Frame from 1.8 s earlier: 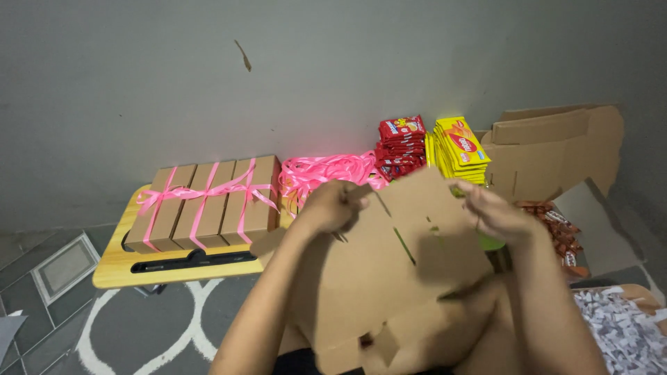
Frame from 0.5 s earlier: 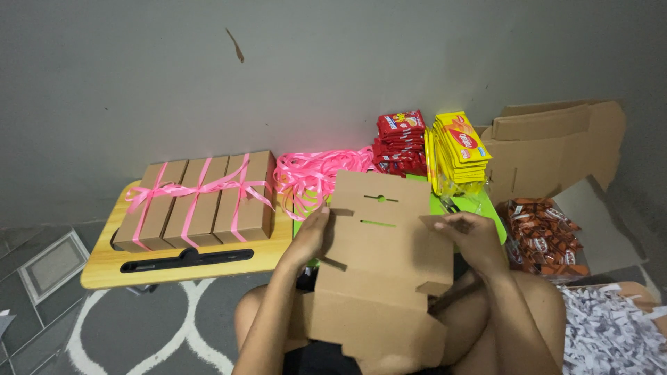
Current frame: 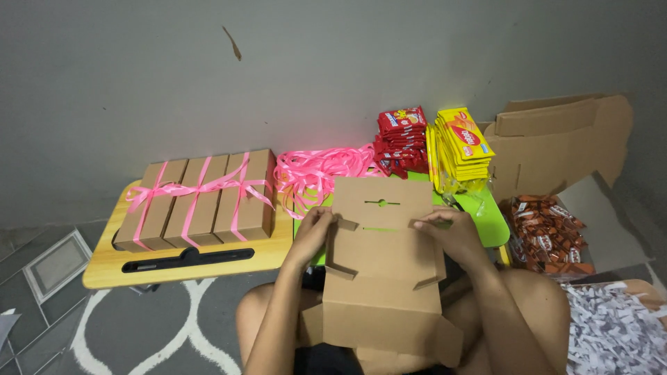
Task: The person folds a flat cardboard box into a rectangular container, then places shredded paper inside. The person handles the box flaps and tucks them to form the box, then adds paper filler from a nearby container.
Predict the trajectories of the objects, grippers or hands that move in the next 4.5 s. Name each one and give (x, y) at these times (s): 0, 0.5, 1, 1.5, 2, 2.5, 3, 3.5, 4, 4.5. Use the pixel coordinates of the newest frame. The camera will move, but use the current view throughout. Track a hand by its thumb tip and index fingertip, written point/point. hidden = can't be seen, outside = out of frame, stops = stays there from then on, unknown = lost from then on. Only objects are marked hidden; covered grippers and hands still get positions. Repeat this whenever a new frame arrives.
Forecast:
left hand: (336, 216)/(336, 212) (333, 213)/(336, 207) (343, 230)/(336, 218) (338, 236)/(337, 198) (347, 235)/(338, 212) (351, 225)/(351, 220) (354, 220)/(355, 213) (351, 217)/(351, 215) (351, 217)/(350, 213) (347, 211)/(349, 212)
right hand: (415, 225)/(419, 218) (413, 207)/(427, 195) (415, 225)/(425, 211) (407, 225)/(416, 210) (404, 229)/(404, 203) (399, 217)/(393, 209) (395, 216)/(395, 218) (397, 215)/(397, 214) (410, 210)/(408, 209) (424, 303)/(450, 260)

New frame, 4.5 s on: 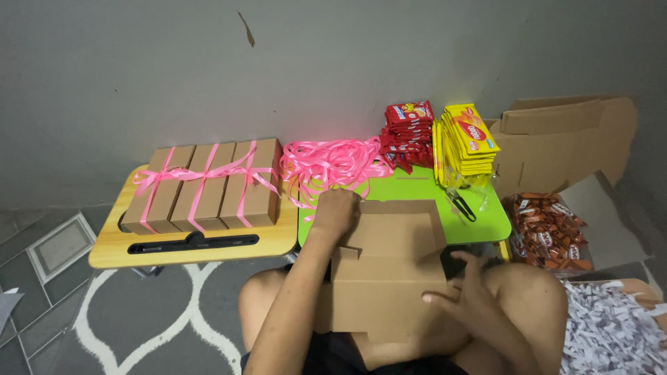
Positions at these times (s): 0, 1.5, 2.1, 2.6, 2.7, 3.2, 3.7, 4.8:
brown cardboard box: (388, 267) (407, 214) (391, 215) (390, 218) (389, 218) (384, 225) (392, 217) (399, 227)
left hand: (352, 205)/(353, 206) (370, 235)/(347, 215) (360, 230)/(320, 210) (355, 234)/(304, 188) (355, 239)/(308, 182) (352, 212)/(334, 199) (350, 211)/(337, 211) (353, 227)/(341, 199)
right hand: (426, 298)/(453, 256) (426, 198)/(414, 185) (417, 192)/(388, 183) (404, 193)/(390, 184) (403, 191)/(409, 196) (398, 195)/(400, 185) (447, 206)/(459, 204) (441, 222)/(447, 194)

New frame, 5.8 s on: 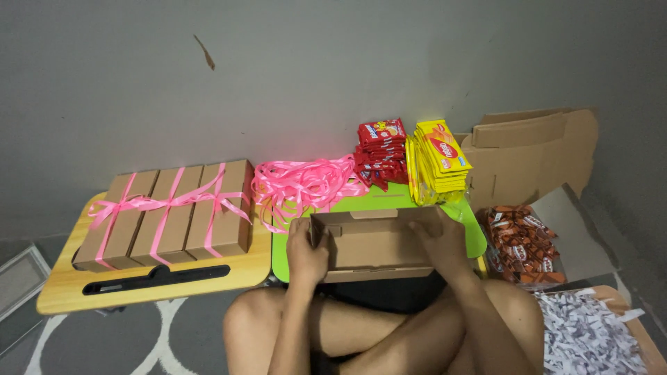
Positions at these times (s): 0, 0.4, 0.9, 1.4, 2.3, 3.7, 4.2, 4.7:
brown cardboard box: (375, 244) (369, 238) (355, 240) (353, 252) (366, 230) (367, 199) stops
left hand: (324, 233)/(319, 225) (324, 231)/(316, 224) (313, 241)/(290, 221) (316, 243)/(284, 216) (323, 232)/(303, 214) (325, 204)/(302, 199) (329, 240)/(313, 224) (333, 240)/(310, 224)
right hand: (413, 223)/(421, 216) (409, 224)/(442, 211) (382, 239)/(433, 215) (378, 248)/(374, 231) (409, 228)/(420, 223) (388, 250)/(421, 207) (397, 239)/(413, 226) (402, 233)/(418, 219)

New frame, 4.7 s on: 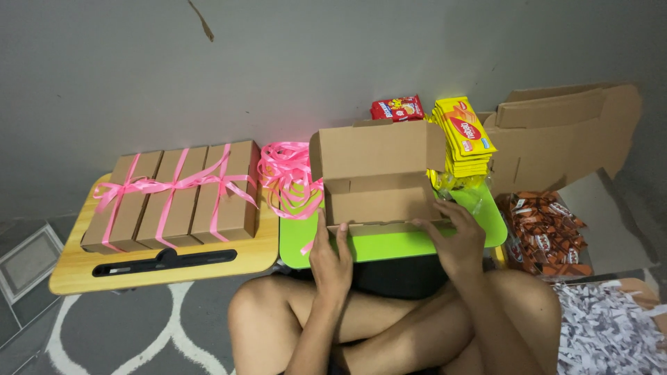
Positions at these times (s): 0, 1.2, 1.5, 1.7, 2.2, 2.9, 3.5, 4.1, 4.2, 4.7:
handful of white shredded paper: hidden hidden hidden hidden hidden (618, 316) (609, 317) (625, 336) (622, 335) (611, 325)
left hand: (343, 225)/(319, 209) (362, 233)/(326, 213) (429, 272)/(417, 248) (553, 318)/(552, 297) (598, 329)/(589, 304) (585, 328)/(587, 306) (575, 324)/(575, 311) (616, 362)/(618, 311) (611, 353)/(611, 312) (587, 338)/(579, 320)
right hand: (416, 219)/(434, 205) (466, 208)/(475, 209) (579, 249)/(572, 260) (639, 313)/(633, 321) (587, 332)/(588, 301) (595, 323)/(636, 297) (589, 314)/(609, 304) (625, 296)/(631, 314) (636, 306)/(633, 312) (593, 304)/(606, 311)

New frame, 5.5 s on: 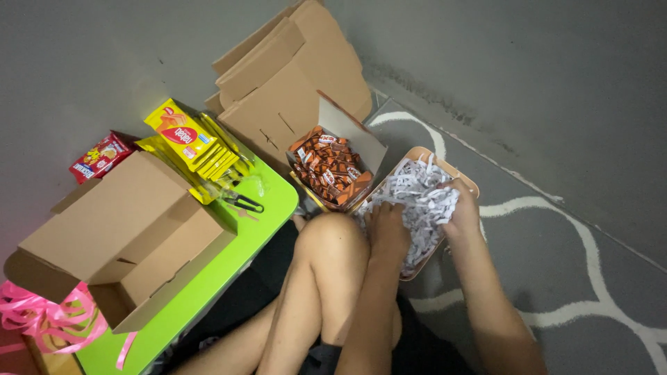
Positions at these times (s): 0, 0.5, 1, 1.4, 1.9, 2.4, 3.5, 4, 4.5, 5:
handful of white shredded paper: (438, 203) (461, 192) (461, 191) (481, 187) (429, 173) (250, 172) (140, 246) (140, 260) (182, 250) (170, 256)
left hand: (403, 226)/(403, 210) (417, 222)/(415, 199) (428, 225)/(428, 216) (409, 217)/(412, 204) (392, 207)/(388, 188) (206, 187)/(217, 163) (127, 260)/(109, 244) (131, 283)/(101, 260) (159, 280)/(158, 264) (160, 272)/(153, 255)
right hand: (437, 184)/(440, 189) (462, 164)/(454, 170) (470, 170)/(465, 175) (477, 165)/(474, 169) (418, 160)/(416, 163) (264, 156)/(267, 157) (162, 258)/(136, 223) (161, 250)/(148, 229) (197, 241)/(208, 236) (169, 260)/(177, 248)

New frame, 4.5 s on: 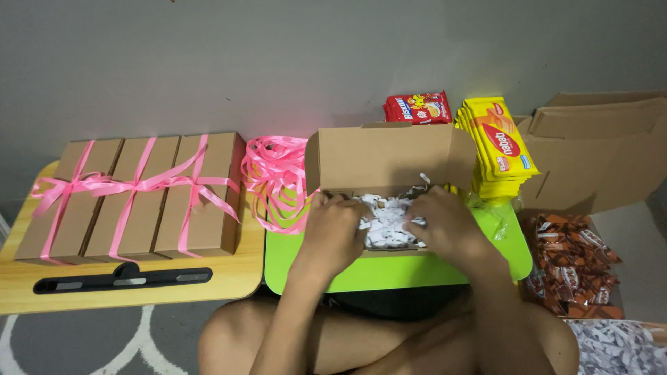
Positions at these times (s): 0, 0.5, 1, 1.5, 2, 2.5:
left hand: (361, 232)/(370, 219) (379, 233)/(381, 212) (357, 216)/(360, 203) (373, 231)/(378, 228) (359, 218)/(356, 210) (361, 227)/(358, 224)
right hand: (402, 224)/(408, 225) (385, 226)/(388, 217) (418, 204)/(424, 182) (409, 220)/(401, 219) (409, 218)/(414, 212) (414, 229)/(416, 229)

